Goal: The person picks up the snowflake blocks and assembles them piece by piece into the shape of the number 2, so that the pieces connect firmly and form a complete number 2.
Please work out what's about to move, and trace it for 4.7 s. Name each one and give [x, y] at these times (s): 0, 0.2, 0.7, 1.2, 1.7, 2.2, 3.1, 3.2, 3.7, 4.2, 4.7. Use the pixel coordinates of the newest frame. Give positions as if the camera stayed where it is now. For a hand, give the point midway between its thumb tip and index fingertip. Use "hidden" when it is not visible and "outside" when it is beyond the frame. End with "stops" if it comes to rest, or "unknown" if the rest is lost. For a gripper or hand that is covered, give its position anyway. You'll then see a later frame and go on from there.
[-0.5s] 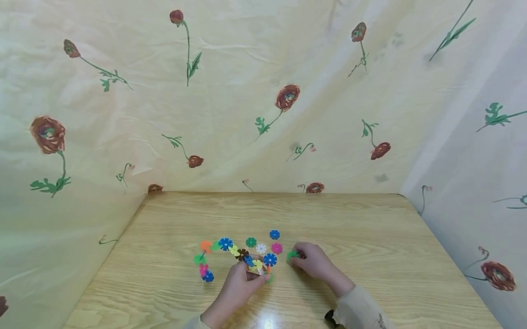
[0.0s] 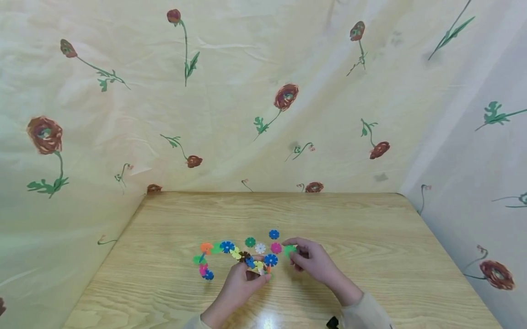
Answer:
multicolored snowflake block chain: [236, 253] [237, 253] [241, 256] [243, 255] [249, 255] [245, 253] [248, 250] [244, 249] [236, 249] stops
light green snowflake block: [289, 251] [288, 250] [282, 252] [279, 254] [280, 257] [276, 251] [273, 251] [273, 250] [268, 248] stops
left hand: [278, 268] [278, 269] [279, 269] [281, 276] [279, 282] [279, 281] [280, 276] [277, 275] [273, 269] stops
right hand: [294, 250] [294, 248] [288, 248] [285, 251] [284, 253] [282, 247] [279, 248] [279, 246] [288, 245] [282, 248] [287, 259]

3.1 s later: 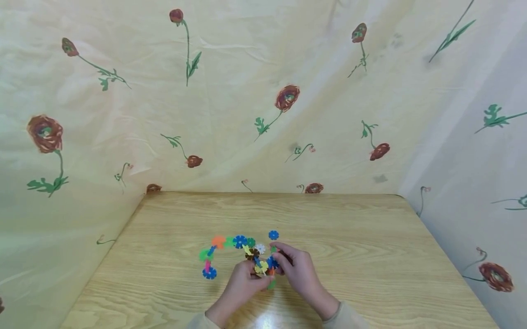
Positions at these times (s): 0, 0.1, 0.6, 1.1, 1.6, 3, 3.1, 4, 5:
multicolored snowflake block chain: [248, 250] [244, 249] [237, 249] [235, 250] [235, 248] [238, 253] [239, 253] [244, 256] [243, 255]
pink snowflake block: [276, 248] [276, 248] [276, 248] [276, 249] [281, 257] [289, 253] [288, 252] [281, 250] [277, 246]
left hand: [280, 276] [277, 275] [273, 270] [272, 271] [271, 269] [274, 271] [275, 273] [279, 280] [279, 277]
right hand: [279, 249] [280, 247] [288, 246] [282, 249] [287, 260] [295, 248] [296, 248] [288, 244] [279, 250]

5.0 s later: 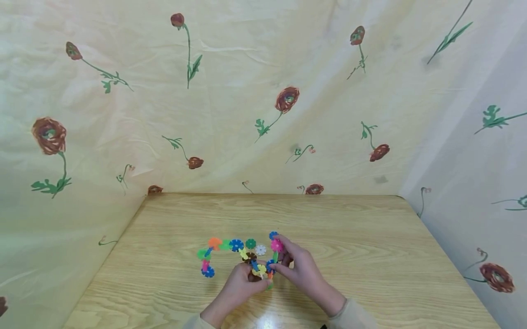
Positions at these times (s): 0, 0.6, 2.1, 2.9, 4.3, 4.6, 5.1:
white snowflake block: [261, 249] [261, 249] [261, 250] hidden [289, 245] [287, 242] [284, 240]
right hand: [280, 251] [279, 252] [271, 250] [279, 256] [295, 243] [295, 239] [291, 237]

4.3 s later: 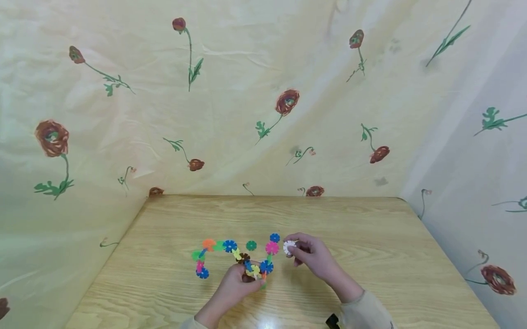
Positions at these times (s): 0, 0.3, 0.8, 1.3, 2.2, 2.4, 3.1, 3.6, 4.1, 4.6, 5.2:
multicolored snowflake block chain: [237, 255] [240, 257] [243, 259] [246, 262] [239, 257] [239, 257] [241, 258] [242, 258] [237, 256] stops
pink snowflake block: [272, 248] [274, 250] [277, 252] [279, 256] [274, 249] [274, 248] [273, 249] stops
white snowflake block: [289, 247] [288, 243] [284, 241] [284, 245] [279, 239] [278, 238] [277, 238] [276, 240] [272, 239] stops
right hand: [295, 244] [295, 240] [291, 238] [290, 243] [284, 240] [284, 241] [283, 240] [283, 240] [290, 233] [289, 238] [283, 237]

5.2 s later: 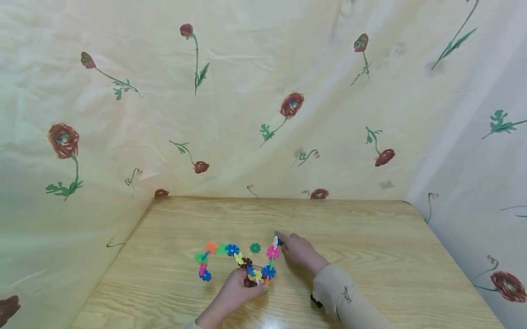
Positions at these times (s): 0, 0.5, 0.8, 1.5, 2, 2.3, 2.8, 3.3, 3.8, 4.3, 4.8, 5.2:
pink snowflake block: [273, 252] [274, 251] [274, 252] [274, 253] [277, 254] [277, 256] [279, 259] stops
white snowflake block: [275, 241] [276, 241] [276, 242] [276, 242] [278, 243] [280, 245] [283, 248] stops
blue snowflake block: [280, 242] [282, 246] [286, 253] [290, 251] [292, 243] [291, 238] stops
right hand: [287, 240] [289, 247] [294, 253] [297, 253] [300, 242] [298, 236] [298, 235] [295, 237] [294, 237] [289, 244] stops

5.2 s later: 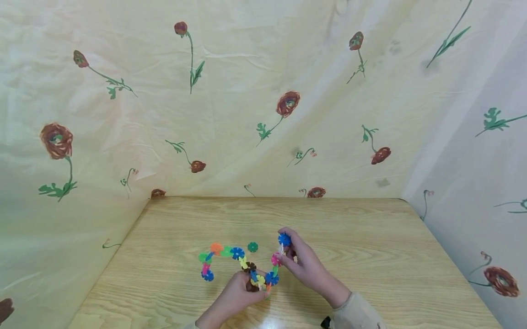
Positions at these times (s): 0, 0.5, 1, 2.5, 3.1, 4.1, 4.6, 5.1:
right hand: [285, 243] [285, 245] [293, 235] [298, 236] stops

